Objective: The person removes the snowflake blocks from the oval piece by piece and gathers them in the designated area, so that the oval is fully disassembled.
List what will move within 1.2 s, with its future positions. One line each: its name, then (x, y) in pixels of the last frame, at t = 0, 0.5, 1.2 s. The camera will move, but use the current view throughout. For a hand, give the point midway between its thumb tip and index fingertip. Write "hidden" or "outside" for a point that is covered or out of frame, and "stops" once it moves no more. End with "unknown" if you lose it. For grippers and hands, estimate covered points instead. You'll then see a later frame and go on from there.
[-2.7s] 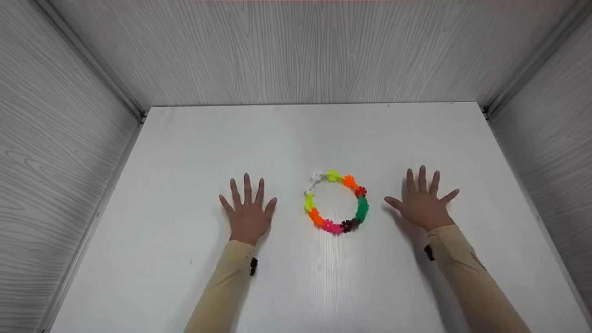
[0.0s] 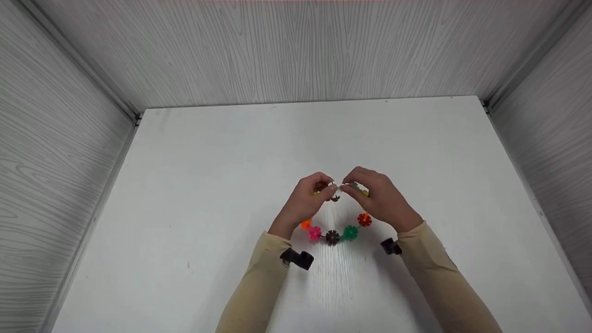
white snowflake block: hidden (334, 189) (311, 175)

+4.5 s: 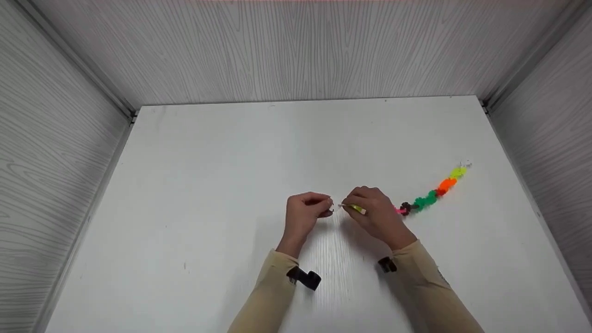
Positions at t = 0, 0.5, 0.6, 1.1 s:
white snowflake block: (332, 204) (332, 205) (328, 202) (294, 172)
left hand: (327, 195) (326, 195) (323, 193) (290, 170)

